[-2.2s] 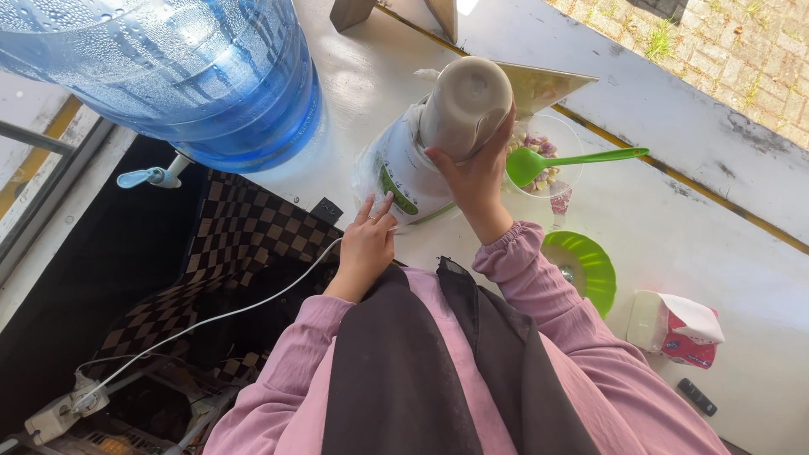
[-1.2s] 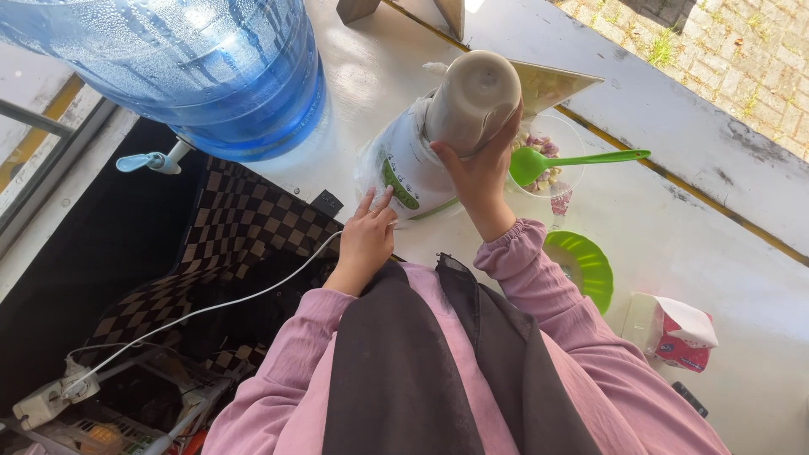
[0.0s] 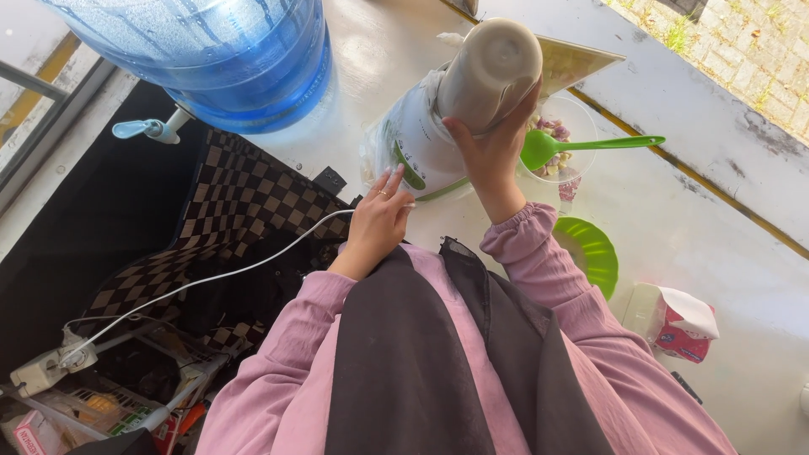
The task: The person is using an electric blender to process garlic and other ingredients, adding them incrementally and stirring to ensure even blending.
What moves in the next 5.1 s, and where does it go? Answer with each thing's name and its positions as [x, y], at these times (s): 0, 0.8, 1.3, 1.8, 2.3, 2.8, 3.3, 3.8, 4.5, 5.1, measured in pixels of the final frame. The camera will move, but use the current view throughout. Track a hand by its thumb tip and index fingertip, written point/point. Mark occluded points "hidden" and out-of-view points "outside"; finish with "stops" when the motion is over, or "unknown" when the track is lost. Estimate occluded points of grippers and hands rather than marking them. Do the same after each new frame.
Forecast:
twisted white tissue: [432, 92] [432, 92] [432, 92] [432, 92] [432, 92] [432, 92] [432, 92] [432, 92] [457, 138] [437, 122]
left hand: [407, 204]/[407, 209] [400, 177]/[404, 181] [396, 174]/[401, 181] [398, 192]/[403, 196] [417, 203]/[418, 208] [423, 167]/[426, 128] stops
right hand: [448, 118]/[540, 79] [455, 114]/[545, 77] [533, 123]/[561, 69] [540, 136]/[533, 103] [515, 135]/[523, 102] [551, 101]/[525, 72] [548, 101]/[540, 73] [474, 139]/[500, 123] [469, 134]/[473, 138] [445, 111]/[448, 119]

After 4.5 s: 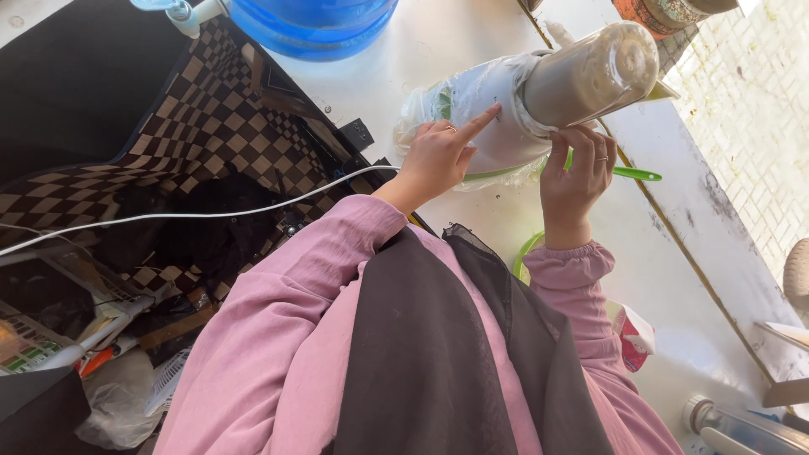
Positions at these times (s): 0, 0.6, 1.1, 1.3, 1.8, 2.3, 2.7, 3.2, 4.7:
twisted white tissue: [536, 128] [526, 106] [541, 50] [554, 35] [558, 29] [532, 55] [534, 55] [606, 22] [693, 118]
right hand: [556, 127]/[560, 131] [544, 97]/[551, 105] [550, 24]/[560, 14] [566, 10]/[578, 0] [574, 10]/[564, 6] [525, 53]/[542, 55] [538, 48]/[527, 60] [624, 27]/[624, 17] [737, 103]/[755, 79]

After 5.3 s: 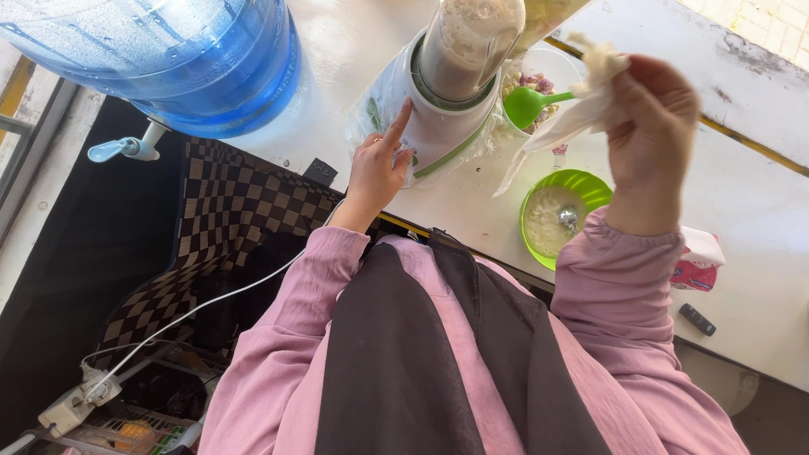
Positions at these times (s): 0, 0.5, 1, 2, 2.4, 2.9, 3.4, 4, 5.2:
clear blender cup: [470, 44] [470, 44] [470, 44] [446, 47] [448, 38] [450, 42] outside outside [529, 57]
white blender blade lid: hidden hidden hidden hidden hidden hidden [441, 37] [466, 2] [484, 6]
twisted white tissue: [582, 104] [527, 107] [494, 129] [489, 139] stops
left hand: [407, 153]/[407, 105] [407, 153]/[406, 105] [409, 153]/[406, 105] [452, 146]/[379, 84] [452, 141]/[386, 84] [454, 140]/[387, 84] [455, 136]/[387, 81] [455, 135]/[388, 80] [538, 117]/[515, 66]
right hand: [617, 79]/[628, 58] [548, 115]/[550, 100] [492, 139]/[494, 128] [416, 55]/outside [432, 59]/outside [450, 78]/[429, 14] [492, 4]/outside outside [591, 64]/[596, 56]

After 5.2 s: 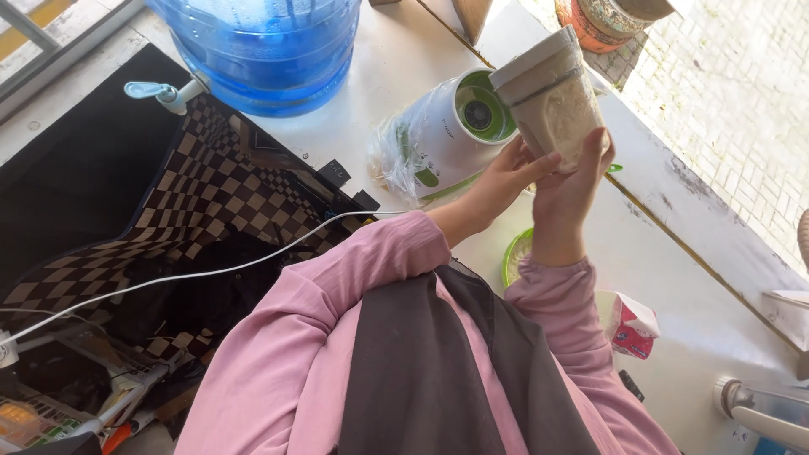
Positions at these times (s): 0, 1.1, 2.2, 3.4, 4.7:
clear blender cup: [560, 116] [553, 147] [561, 247] [560, 276] [549, 269]
white blender blade lid: [537, 67] [597, 107] [613, 248] [609, 288] [590, 278]
left hand: [574, 154]/[548, 119] [574, 185]/[539, 111] [559, 274]/[555, 220] [554, 307]/[561, 253] [538, 299]/[550, 247]
right hand: [606, 133]/[605, 131] [597, 156]/[575, 120] [600, 258]/[618, 213] [593, 304]/[611, 250] [575, 299]/[591, 244]

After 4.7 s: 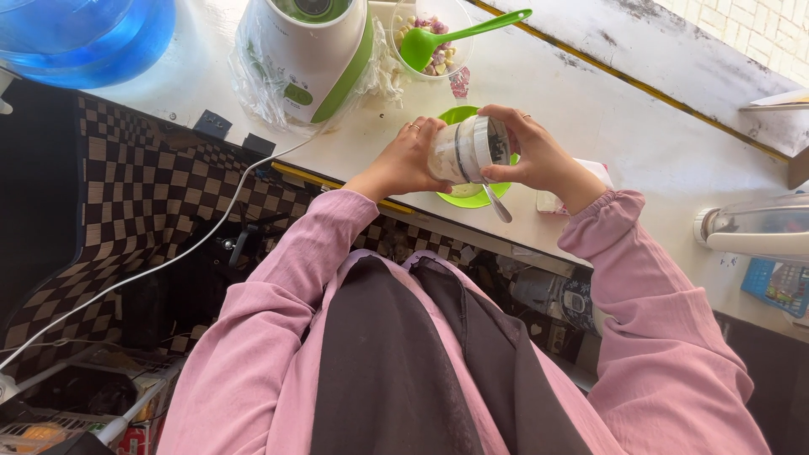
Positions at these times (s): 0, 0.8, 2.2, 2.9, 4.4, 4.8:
white blender blade lid: [487, 148] [492, 146] [489, 135] [495, 146] [491, 141] [523, 120]
right hand: [476, 176]/[480, 110] [477, 158]/[480, 108] [486, 139]/[492, 87] [488, 160]/[496, 108] [485, 163]/[487, 106] [527, 134]/[528, 84]

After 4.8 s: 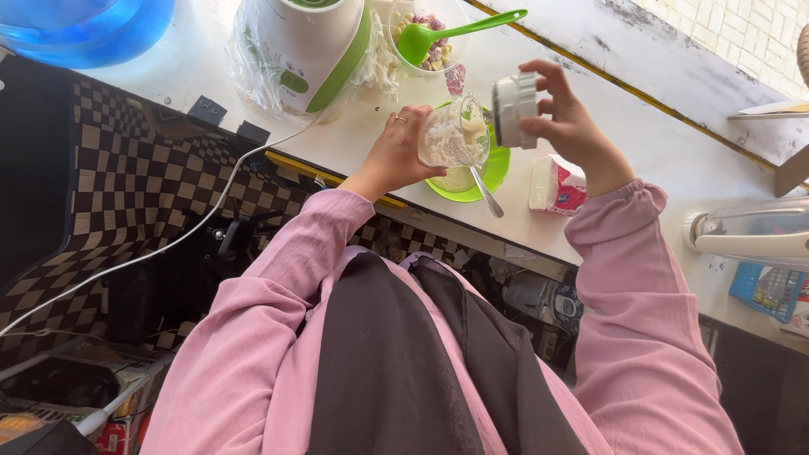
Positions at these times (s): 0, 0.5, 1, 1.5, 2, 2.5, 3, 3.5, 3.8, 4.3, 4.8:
clear blender cup: [453, 135] [441, 140] [431, 134] [444, 133] [459, 129] [478, 130] [492, 130] [498, 132] [497, 126] [492, 116] [492, 117]
white blender blade lid: [516, 110] [533, 120] [529, 140] [548, 140] [540, 140] [529, 147] [533, 147] [537, 149] [535, 145] stops
left hand: [445, 176]/[432, 113] [429, 174]/[424, 116] [406, 158]/[430, 105] [417, 151]/[446, 101] [415, 116]/[470, 101] [445, 104]/[496, 100] [477, 100]/[514, 100] [472, 98]/[519, 101] [471, 96]/[518, 94] [461, 95]/[505, 88] [435, 112]/[500, 93]
right hand: [519, 124]/[522, 75] [582, 104]/[527, 100] [567, 134]/[550, 116] [580, 138]/[565, 117] [570, 137]/[558, 119] [547, 138]/[546, 126] [549, 139]/[550, 126] [551, 139]/[552, 126] [550, 137]/[552, 124] stops

